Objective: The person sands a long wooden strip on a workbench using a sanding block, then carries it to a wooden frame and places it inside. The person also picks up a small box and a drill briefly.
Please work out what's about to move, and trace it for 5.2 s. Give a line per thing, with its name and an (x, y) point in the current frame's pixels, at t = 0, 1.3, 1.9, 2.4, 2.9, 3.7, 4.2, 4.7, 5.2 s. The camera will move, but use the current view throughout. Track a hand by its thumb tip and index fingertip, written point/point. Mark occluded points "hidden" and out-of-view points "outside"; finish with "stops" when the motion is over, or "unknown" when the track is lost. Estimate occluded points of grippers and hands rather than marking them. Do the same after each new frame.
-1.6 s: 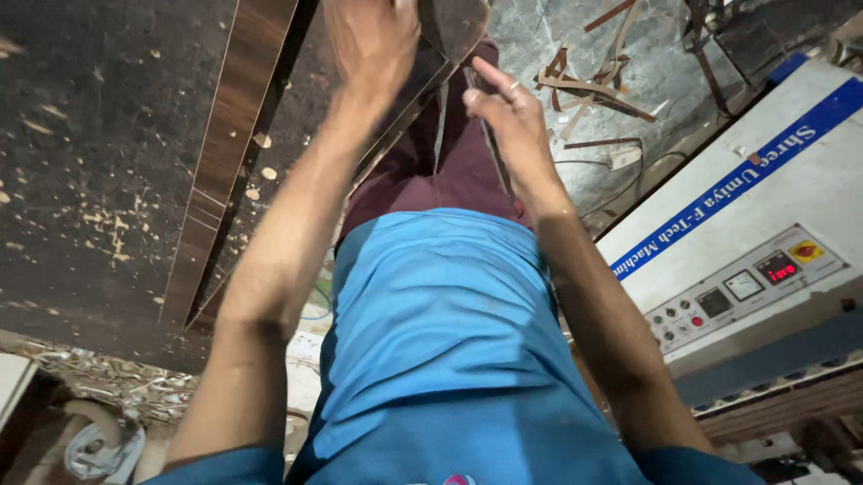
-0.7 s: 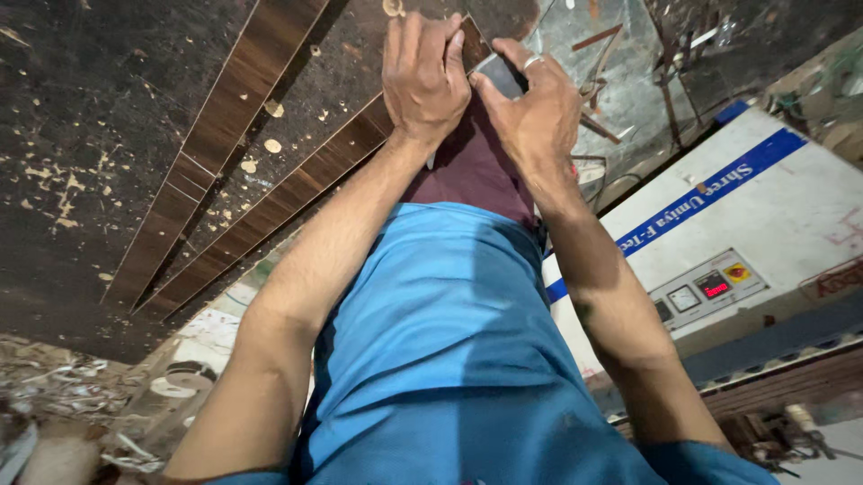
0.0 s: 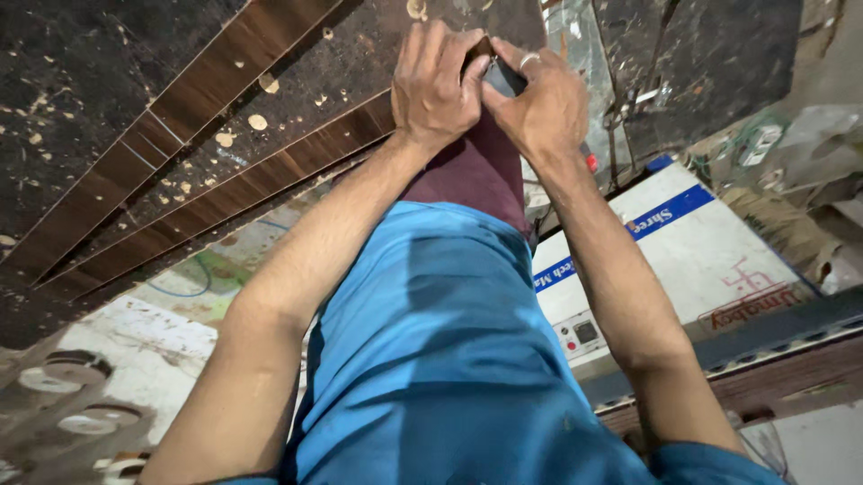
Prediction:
long dark brown wooden strip: (276, 171) (260, 176) (244, 177) (242, 184) (295, 156) stops
long dark brown wooden strip: (182, 108) (182, 108) (182, 108) (182, 108) (197, 102) (220, 92) (242, 99) (224, 131) (223, 145)
flat metal blade with red end: (510, 84) (504, 62) (483, 38) (554, 108) (531, 110) (488, 80) (472, 86) (441, 110) (412, 97)
left hand: (480, 59)/(474, 35) (471, 47)/(465, 37) (449, 40)/(446, 29) (485, 16)/(462, 23) unknown
right hand: (480, 78)/(501, 38) (471, 68)/(486, 11) (458, 57)/(458, 13) (580, 15)/(560, 42) (568, 41)/(518, 49) (515, 1)/(471, 17) (493, 10)/(449, 29) (484, 43)/(436, 56) (451, 45)/(401, 56)

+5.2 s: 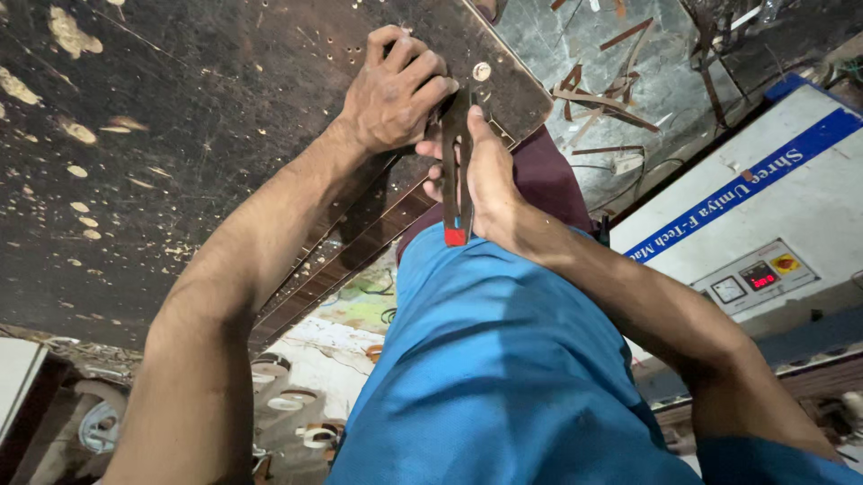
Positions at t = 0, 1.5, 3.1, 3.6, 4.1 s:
long dark brown wooden strip: (321, 232) (320, 212) (311, 223) (305, 230) (302, 232)
flat metal blade with red end: (454, 164) (541, 136) (489, 117) (484, 105) (489, 107)
left hand: (437, 102)/(445, 87) (455, 76)/(408, 53) (450, 86)/(417, 54) (451, 77)/(421, 52) (450, 69)/(421, 50)
right hand: (479, 111)/(438, 132) (528, 63)/(542, 35) (470, 83)/(468, 54) (464, 74)/(460, 39) (466, 67)/(464, 40)

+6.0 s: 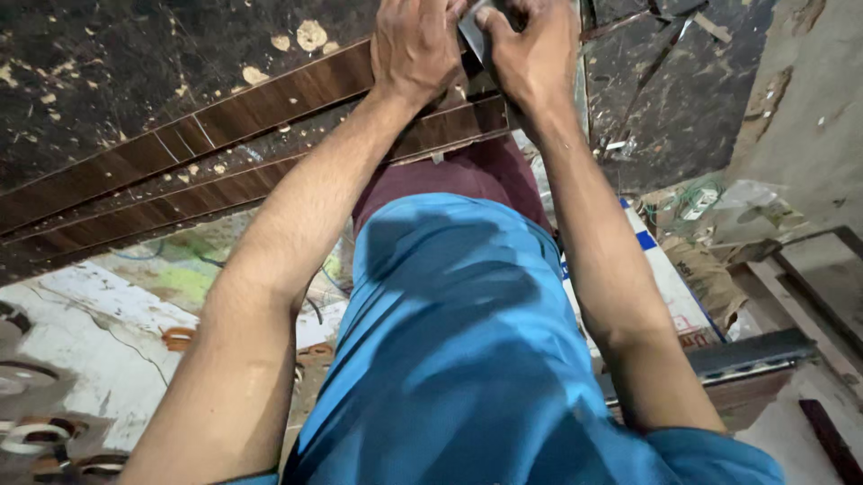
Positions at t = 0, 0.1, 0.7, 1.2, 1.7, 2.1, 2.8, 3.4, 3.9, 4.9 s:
long dark brown wooden strip: hidden (243, 113) (244, 109) (244, 113) (246, 108) (246, 108) (257, 118) (256, 113) (255, 118) (275, 112)
flat metal blade with red end: (485, 54) (488, 54) (488, 77) (531, 100) (519, 139) (515, 141) (511, 140) (510, 143) (514, 143) (388, 114)
right hand: (486, 18)/(495, 7) (485, 17)/outside (487, 26)/outside (542, 40)/(555, 10) (538, 89)/(554, 62) (527, 97)/(551, 70) (496, 109)/(553, 72) (505, 108)/(547, 95) (510, 104)/(547, 83) (420, 86)/(412, 72)

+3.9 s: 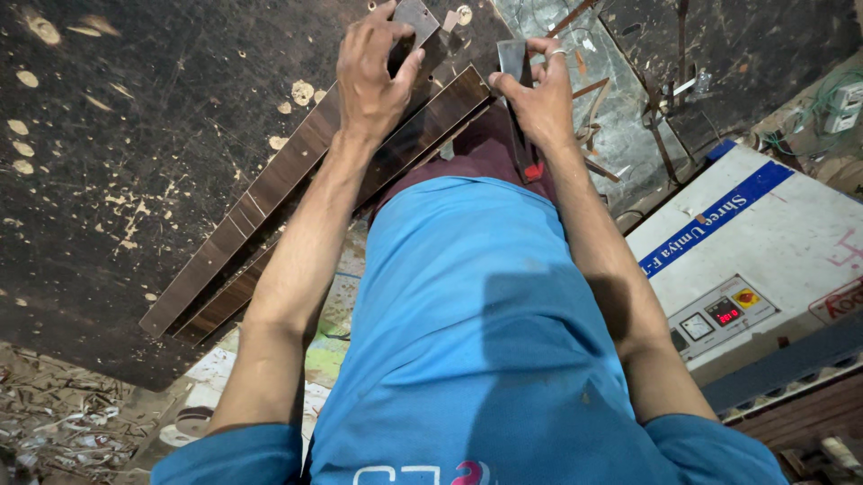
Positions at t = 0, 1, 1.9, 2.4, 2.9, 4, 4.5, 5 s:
long dark brown wooden strip: (283, 171) (296, 161) (300, 155) (300, 150) (309, 160) (298, 156) (286, 169) (281, 178)
flat metal blade with red end: (519, 110) (397, 135) (398, 117) (452, 103) (482, 132) (440, 146) (442, 153) (415, 150)
left hand: (416, 55)/(399, 25) (388, 57)/(374, 39) (386, 60)/(376, 37) (416, 75)/(375, 26) (377, 64)/(370, 61) (405, 47)/(403, 51) (407, 74)/(433, 61) (402, 92)/(419, 79)
right hand: (497, 76)/(526, 42) (409, 97)/(407, 95) (402, 92)/(406, 83) (452, 83)/(471, 62) (498, 98)/(512, 88) (457, 107)/(414, 122) (472, 106)/(432, 120) (449, 106)/(414, 119)

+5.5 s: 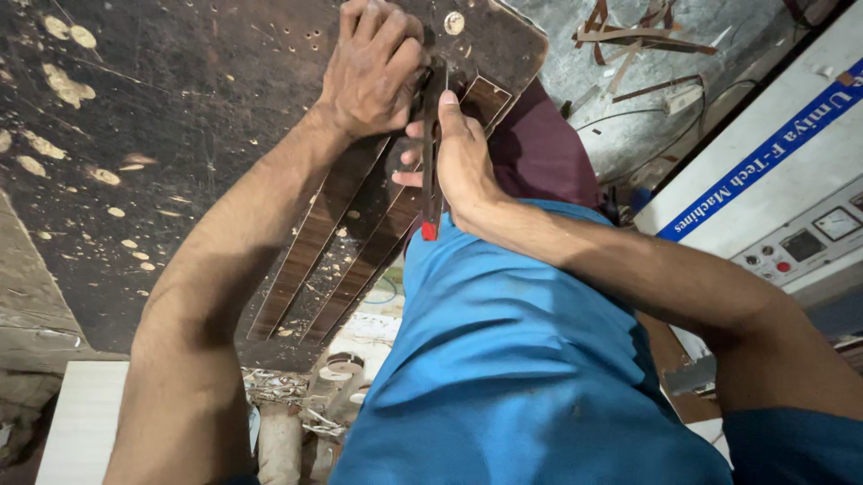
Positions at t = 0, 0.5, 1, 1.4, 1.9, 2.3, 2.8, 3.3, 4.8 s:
long dark brown wooden strip: (330, 202) (328, 216) (333, 229) (317, 216) (325, 202) (322, 206) (318, 210) (315, 220) (300, 241)
flat metal blade with red end: (433, 148) (450, 156) (494, 128) (552, 39) (562, 75) (555, 80) (473, 104) (473, 99) (454, 37)
left hand: (407, 76)/(406, 61) (422, 98)/(414, 75) (423, 105)/(420, 73) (380, 39)/(361, 8) (394, 49)/(376, 35) (401, 44)/(377, 27) (400, 37)/(374, 19) (405, 39)/(384, 31) (413, 30)/(394, 14)
right hand: (451, 96)/(419, 123) (462, 92)/(431, 126) (465, 50)/(444, 93) outside (525, 32)/outside outside (457, 46)/(455, 15) (455, 42)/(447, 15) (433, 8)/outside

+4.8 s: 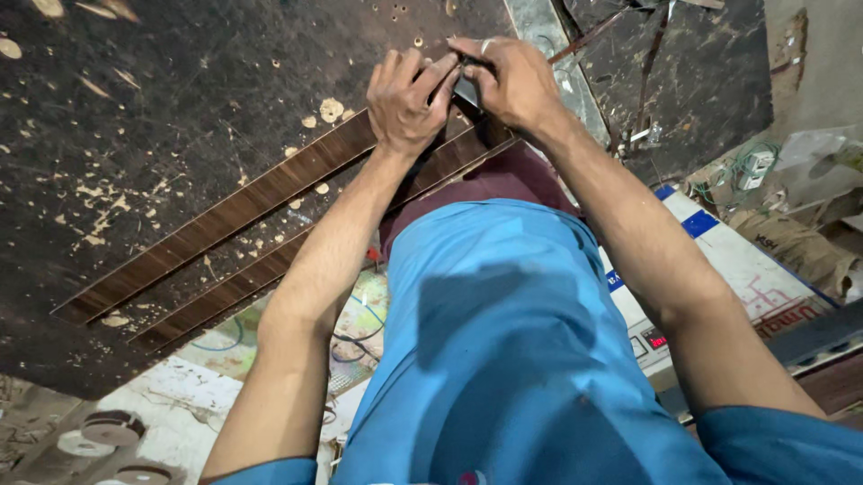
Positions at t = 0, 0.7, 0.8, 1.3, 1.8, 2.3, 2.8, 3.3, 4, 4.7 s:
long dark brown wooden strip: (299, 248) (299, 248) (299, 248) (299, 248) (368, 232) (336, 243) (538, 249) (815, 198) outside hidden
long dark brown wooden strip: (259, 197) (262, 189) (262, 189) (256, 168) (282, 196) (295, 215) (468, 203) (764, 140) outside outside
flat metal blade with red end: (475, 97) (495, 76) (477, 48) outside outside outside outside outside hidden hidden
left hand: (455, 74)/(450, 55) (398, 41)/(394, 42) (341, 38)/(342, 47) (255, 192)/(195, 161) (256, 245)/(232, 212) (287, 248)/(260, 221) (442, 245)/(433, 212) (670, 178)/(657, 162) outside outside
right hand: (470, 70)/(461, 47) outside outside outside (626, 98)/(635, 86) (518, 225)/(520, 221) (592, 196)/(589, 191) (716, 176)/(712, 168) outside outside

